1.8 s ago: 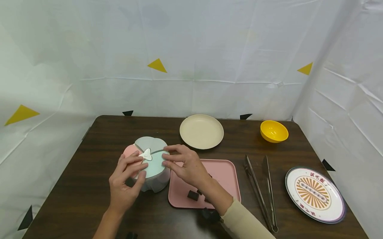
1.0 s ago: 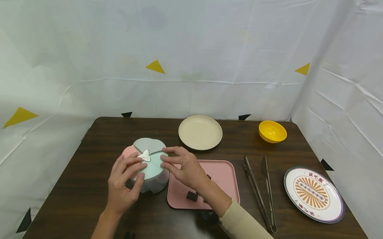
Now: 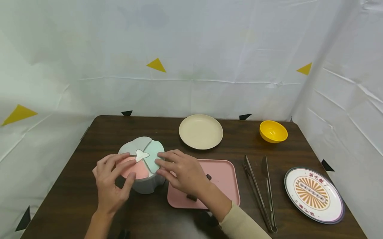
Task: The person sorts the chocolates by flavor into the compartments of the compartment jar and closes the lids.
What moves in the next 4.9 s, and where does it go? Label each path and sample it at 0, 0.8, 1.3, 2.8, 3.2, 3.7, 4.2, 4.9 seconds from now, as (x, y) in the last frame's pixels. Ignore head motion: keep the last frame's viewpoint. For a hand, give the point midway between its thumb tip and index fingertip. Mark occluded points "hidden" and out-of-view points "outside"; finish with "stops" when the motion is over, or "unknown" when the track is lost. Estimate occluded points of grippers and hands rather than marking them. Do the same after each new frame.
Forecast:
pink jar lid: (135, 169) (146, 171) (149, 169) (145, 155) (146, 154) stops
left hand: (140, 165) (151, 173) (149, 172) (138, 160) (141, 160) stops
right hand: (160, 165) (163, 164) (166, 160) (166, 153) (165, 151) (167, 153) (204, 160) (263, 179)

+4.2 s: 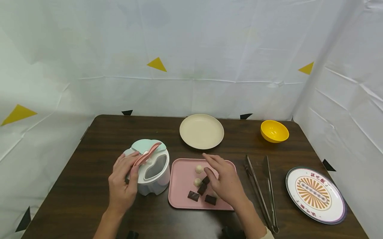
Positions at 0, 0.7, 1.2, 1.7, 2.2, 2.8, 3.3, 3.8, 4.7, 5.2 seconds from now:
metal tongs: (264, 189) (264, 189) (264, 188) (266, 186) (264, 179) (231, 185) (227, 187) (228, 187) (211, 174) (185, 171)
dark chocolate piece: (206, 179) (206, 179) (206, 179) (206, 179) (206, 179) (206, 179) (209, 177) (209, 176) (190, 160) (163, 160)
right hand: (205, 160) (264, 180) (262, 185) (266, 184) (262, 176) (234, 184) (230, 187) (231, 187) (220, 176) (197, 172)

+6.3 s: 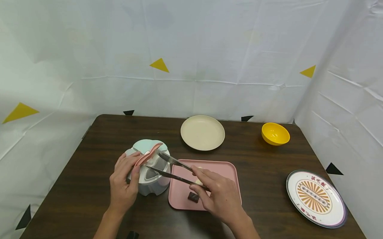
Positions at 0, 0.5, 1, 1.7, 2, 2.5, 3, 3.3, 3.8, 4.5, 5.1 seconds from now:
metal tongs: (181, 172) (204, 170) (222, 185) (220, 192) (221, 193) (222, 192) (225, 185) (221, 179) (201, 172) (181, 170) (181, 171)
dark chocolate piece: (202, 191) (202, 191) (202, 191) (202, 191) (202, 191) (205, 185) (205, 177) (199, 172) (175, 163) (160, 164) (159, 166)
right hand: (193, 175) (211, 173) (227, 185) (226, 193) (227, 193) (228, 192) (232, 186) (229, 182) (212, 176) (193, 174) (192, 174)

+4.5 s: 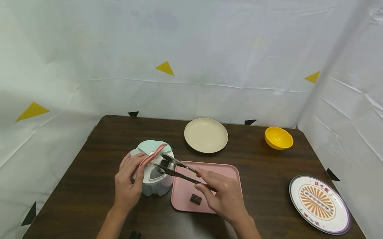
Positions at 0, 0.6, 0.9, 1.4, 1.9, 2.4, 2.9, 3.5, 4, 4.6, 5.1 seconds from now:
metal tongs: (186, 171) (185, 172) (184, 173) (191, 174) (215, 180) (218, 199) (217, 200) (216, 200) (218, 198) (215, 184) (198, 178)
dark chocolate piece: (196, 199) (196, 199) (196, 199) (196, 199) (196, 199) (196, 199) (196, 199) (197, 195) (198, 191) (192, 174) (175, 167)
right hand: (197, 175) (196, 175) (196, 176) (202, 176) (223, 183) (225, 198) (223, 200) (222, 200) (224, 199) (225, 187) (210, 180)

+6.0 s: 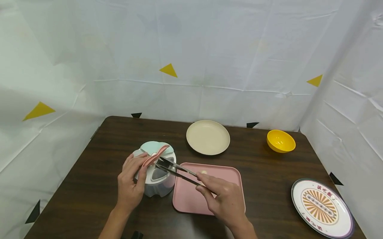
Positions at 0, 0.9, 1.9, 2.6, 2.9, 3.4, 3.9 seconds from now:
metal tongs: (186, 175) (203, 176) (235, 207) (237, 209) (237, 209) (237, 202) (223, 186)
dark chocolate piece: (218, 208) (218, 208) (218, 208) (219, 205) (219, 202) (218, 194) (202, 177)
right hand: (198, 178) (213, 181) (242, 207) (244, 209) (244, 208) (245, 202) (233, 189)

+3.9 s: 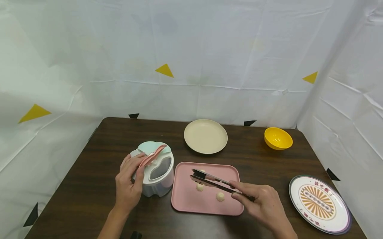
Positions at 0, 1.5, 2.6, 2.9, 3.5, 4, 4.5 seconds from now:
metal tongs: (221, 184) (184, 173) (195, 174) (215, 173) (250, 180) (266, 187) (267, 189)
dark chocolate piece: (199, 175) (162, 162) hidden hidden hidden hidden hidden
right hand: (231, 187) (193, 175) (205, 176) (221, 175) (251, 179) (267, 185) (267, 187)

